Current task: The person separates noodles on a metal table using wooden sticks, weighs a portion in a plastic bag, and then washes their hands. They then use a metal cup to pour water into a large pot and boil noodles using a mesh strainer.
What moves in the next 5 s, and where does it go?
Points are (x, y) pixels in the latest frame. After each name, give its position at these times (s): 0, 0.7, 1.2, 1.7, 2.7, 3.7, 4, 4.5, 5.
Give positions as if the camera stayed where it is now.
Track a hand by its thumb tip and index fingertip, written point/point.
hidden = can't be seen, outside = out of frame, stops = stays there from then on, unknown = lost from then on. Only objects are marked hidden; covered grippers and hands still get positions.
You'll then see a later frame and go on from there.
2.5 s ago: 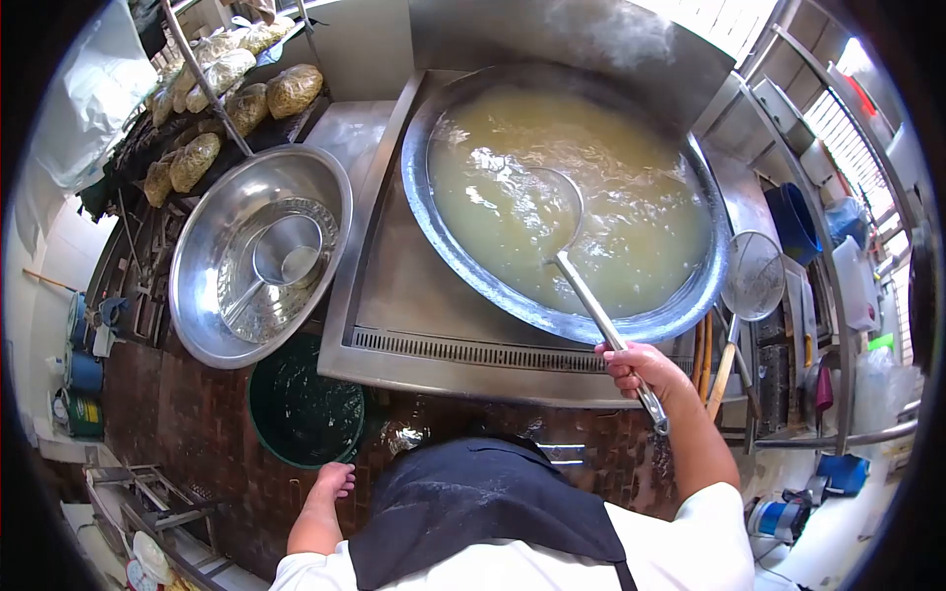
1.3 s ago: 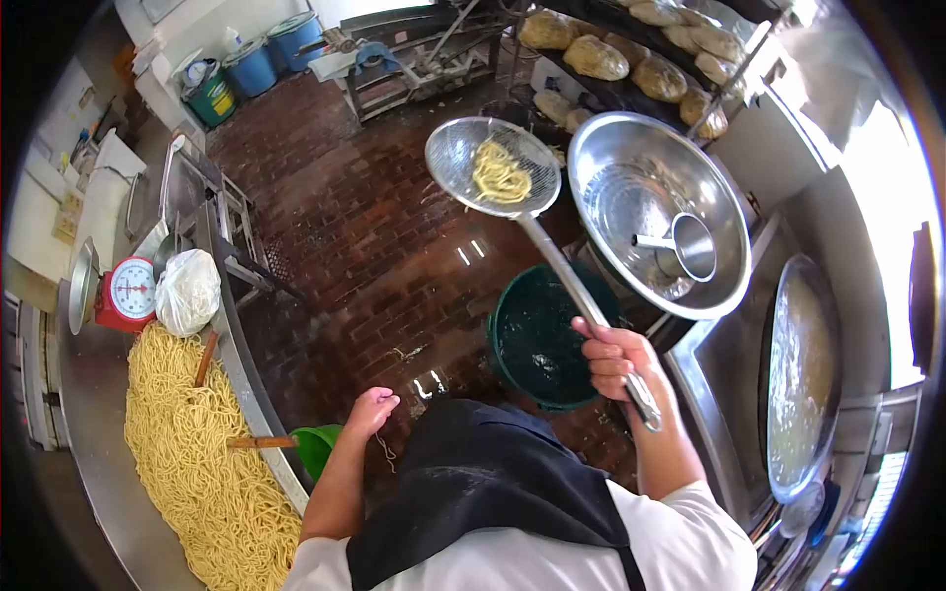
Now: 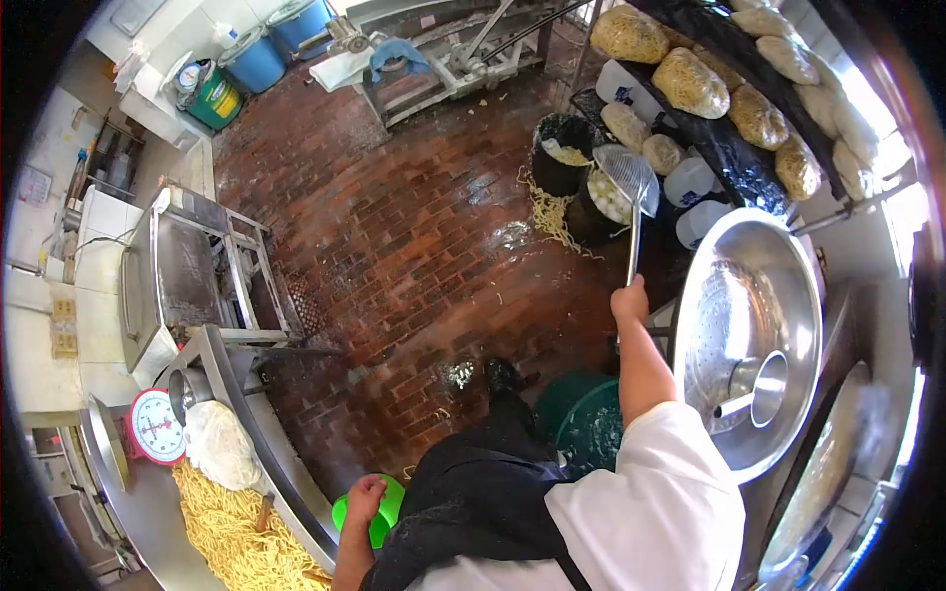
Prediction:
wire skimmer with steel handle: (637, 210) (777, 511) outside (811, 532) (821, 524) (804, 535) (801, 534) (813, 543) (822, 563)
few yellow noodle strands: hidden hidden hidden hidden (850, 494) hidden hidden (829, 523) (838, 547)
left hand: (384, 482)/(381, 478) (463, 519)/(461, 521) (559, 519)/(554, 520) (619, 550)/(612, 548) (648, 538)/(642, 535) (636, 547)/(629, 545) (647, 538)/(640, 536) (650, 534)/(643, 532) (674, 525)/(666, 523)
right hand: (625, 290)/(635, 280) outside/(691, 581) outside (784, 551)/(782, 552) (788, 570)/(787, 561) (780, 565)/(783, 560) (774, 570)/(776, 563) outside/(776, 581) (787, 590)/(789, 589)

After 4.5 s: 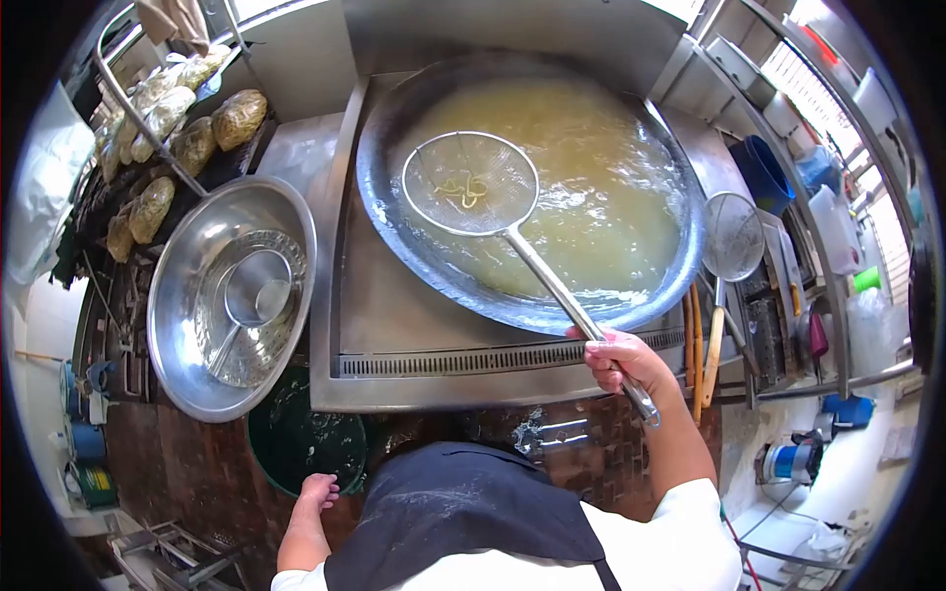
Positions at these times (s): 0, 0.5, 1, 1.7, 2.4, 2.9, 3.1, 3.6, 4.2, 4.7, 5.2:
wire skimmer with steel handle: (510, 232) (696, 172) (600, 258) (543, 224) (511, 255) (229, 317) (150, 430) (148, 506) (152, 338) (153, 352) (96, 457)
few yellow noodle strands: (463, 191) (677, 128) (618, 142) (485, 185) (300, 242) (188, 294) (126, 420) (140, 510) hidden hidden hidden
left hand: (335, 477)/(336, 479) (342, 451)/(342, 455) (353, 487)/(355, 491) (345, 466)/(347, 470) (345, 461)/(345, 464) (310, 538)/(315, 538) (318, 577)/(326, 581) (263, 589)/outside (223, 567)/(230, 569) (219, 563)/(226, 564) (232, 552)/(236, 551)
right hand: (592, 348)/(574, 336) (707, 267)/(713, 258) (636, 339)/(637, 322) (634, 343)/(609, 330) (592, 367)/(578, 352) (349, 458)/(348, 410) (237, 515)/(235, 488) (178, 522)/(181, 520) (172, 371)/(173, 353) (172, 381)/(173, 366) (148, 517)/(145, 493)

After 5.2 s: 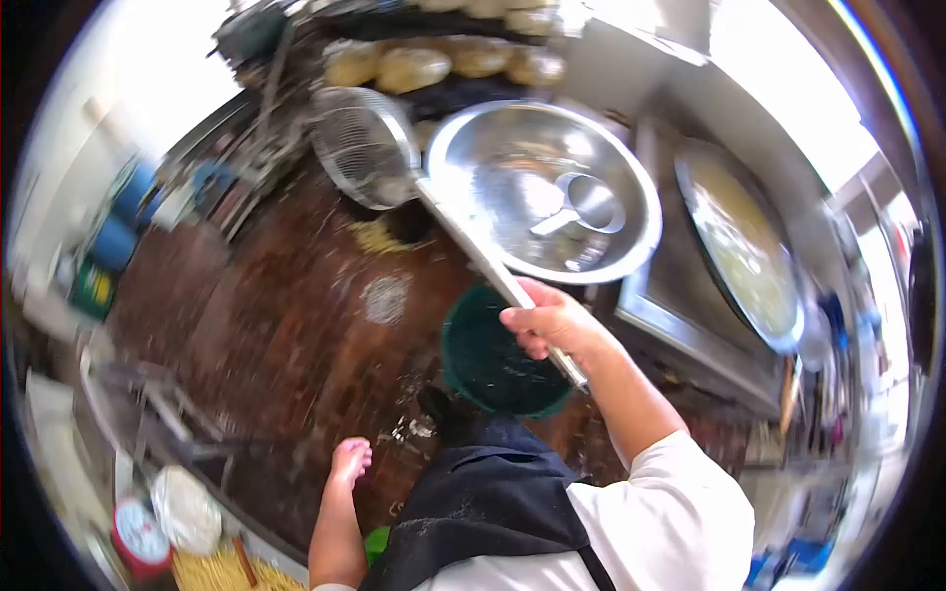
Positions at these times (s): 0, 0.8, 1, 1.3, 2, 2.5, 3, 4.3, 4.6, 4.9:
wire skimmer with steel handle: (420, 183) (814, 273) (821, 287) (792, 276) (757, 234) (793, 260) (798, 281) (763, 260) (704, 238) (554, 229)
few yellow noodle strands: hidden hidden hidden hidden hidden hidden hidden (747, 233) (672, 216) (492, 197)
left hand: (367, 444)/(369, 444) (520, 407)/(517, 411) (592, 388)/(587, 391) (595, 386)/(590, 390) (592, 381)/(585, 385) (594, 360)/(586, 365) (597, 380)/(591, 385) (489, 469)/(486, 470) (415, 510)/(415, 513) (412, 504)/(413, 502)
right hand: (508, 316)/(496, 286) (789, 336)/(789, 336) (805, 329)/(808, 330) (789, 309)/(789, 310) (764, 280)/(761, 279) (801, 319)/(793, 315) (797, 321)/(798, 317) (769, 337)/(762, 328) (749, 341)/(728, 327) (637, 348)/(616, 328)

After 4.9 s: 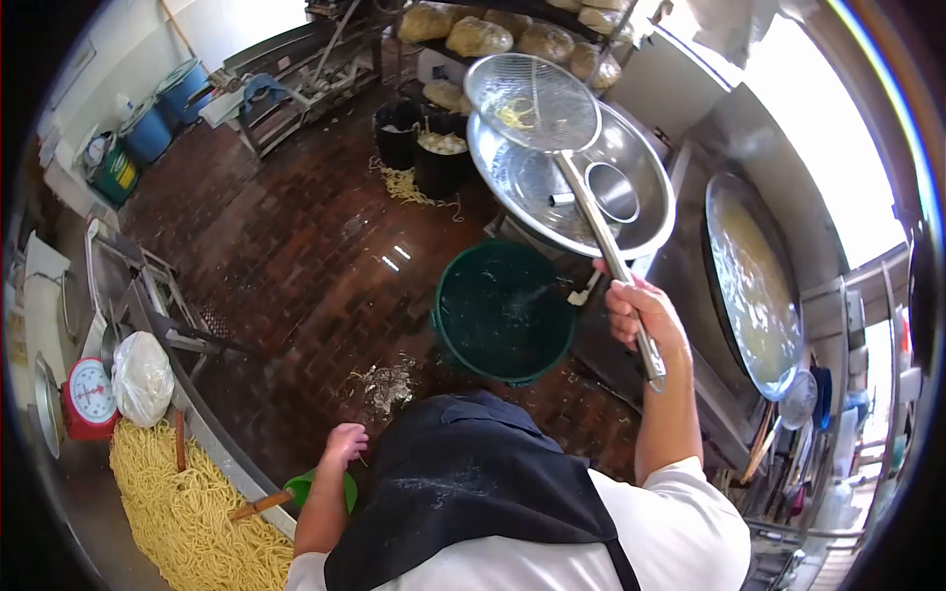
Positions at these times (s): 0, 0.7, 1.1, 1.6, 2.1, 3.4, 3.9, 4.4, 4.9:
wire skimmer with steel handle: (562, 155) (437, 102) (426, 113) (433, 109) (731, 301) (742, 360) (740, 366) (742, 361) (747, 358)
few yellow noodle strands: (513, 115) (426, 90) hidden hidden hidden hidden hidden hidden hidden
left hand: (361, 427)/(363, 428) (319, 402)/(324, 408) (299, 372)/(306, 379) (318, 355)/(319, 356) (463, 390)/(457, 388) (588, 248)/(580, 251) (509, 219)/(504, 216) (562, 251)/(554, 249) (612, 249)/(614, 250)
right hand: (619, 284)/(602, 265) (439, 162)/(451, 147) (425, 165)/(435, 150) (463, 221)/(471, 196) (696, 446)/(696, 411) (710, 423)/(704, 424) (705, 427)/(700, 429) (708, 423)/(701, 426) (713, 421)/(707, 424)

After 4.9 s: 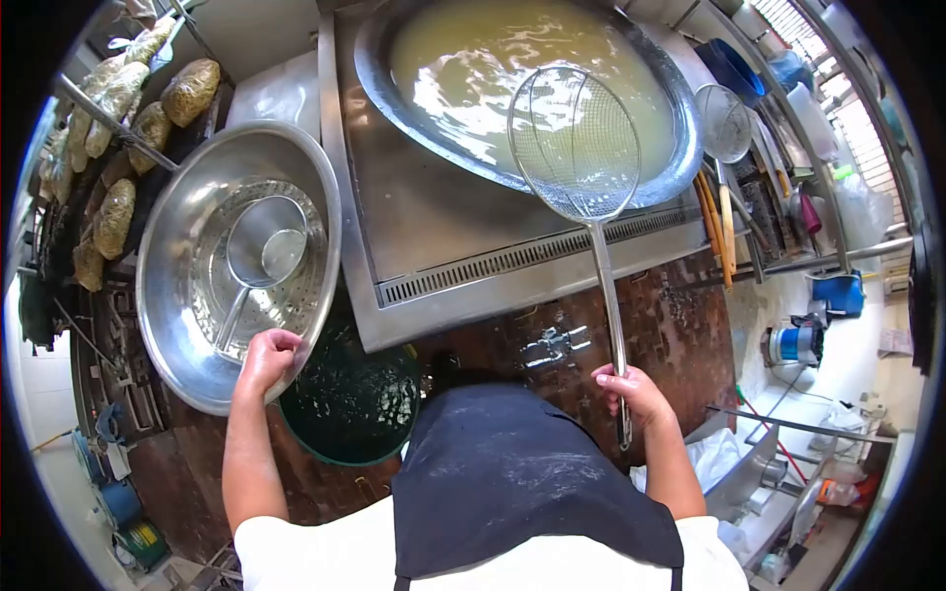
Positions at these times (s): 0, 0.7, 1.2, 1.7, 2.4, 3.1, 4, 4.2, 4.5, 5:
wire skimmer with steel handle: (596, 225) (600, 234) (601, 237) (603, 268) (544, 378) (408, 362) (408, 423) (496, 413) (676, 435) (777, 418)
left hand: (295, 353)/(300, 344) (296, 349)/(296, 342) (311, 353)/(304, 339) (308, 362)/(304, 360) (312, 360)/(307, 361) (145, 408)/(142, 409) (257, 488)/(266, 467) (372, 502)/(372, 477) (548, 505)/(549, 483) (779, 344)/(767, 332)
right hand: (600, 380)/(598, 378) (598, 390)/(597, 388) (601, 390)/(604, 389) (580, 415)/(584, 415) (549, 498)/(554, 496) (407, 491)/(418, 489) (424, 537)/(433, 537) (502, 531)/(508, 525) (623, 535)/(626, 535) (702, 486)/(702, 491)

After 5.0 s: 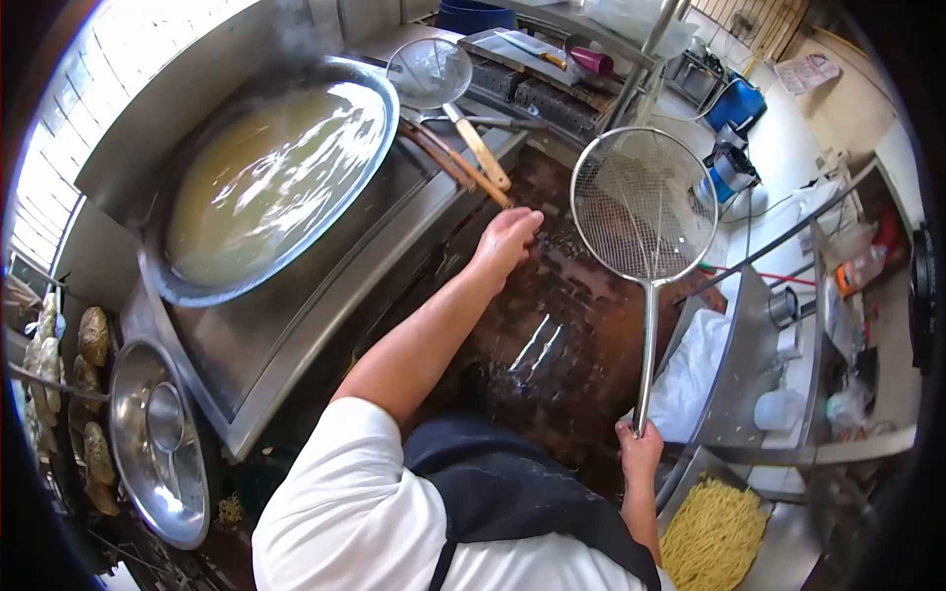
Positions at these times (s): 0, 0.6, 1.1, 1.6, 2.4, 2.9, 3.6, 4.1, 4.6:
wire skimmer with steel handle: (652, 285) (644, 151) (602, 106) (531, 66) (444, 101) stops
fine mesh strainer with wooden handle: (449, 108) (451, 104) (453, 98) (479, 67) (390, 226) (269, 80) (318, 80) (275, 157) (244, 238)
left hand: (536, 215)/(530, 214) (495, 139)/(485, 133) (506, 128)/(489, 131) (539, 151)/(514, 128) (464, 380)/(422, 353) (414, 287)/(340, 258) (405, 528)/(414, 534) (347, 492)/(354, 496) (406, 532)/(414, 533)
right hand: (619, 425)/(626, 431) (654, 270)/(661, 275) (650, 194)/(656, 197) (575, 139)/(575, 140) (486, 185)/(479, 194) (374, 254)/(371, 236) (349, 93)/(351, 90) (299, 172)/(301, 170) (267, 241)/(263, 252)

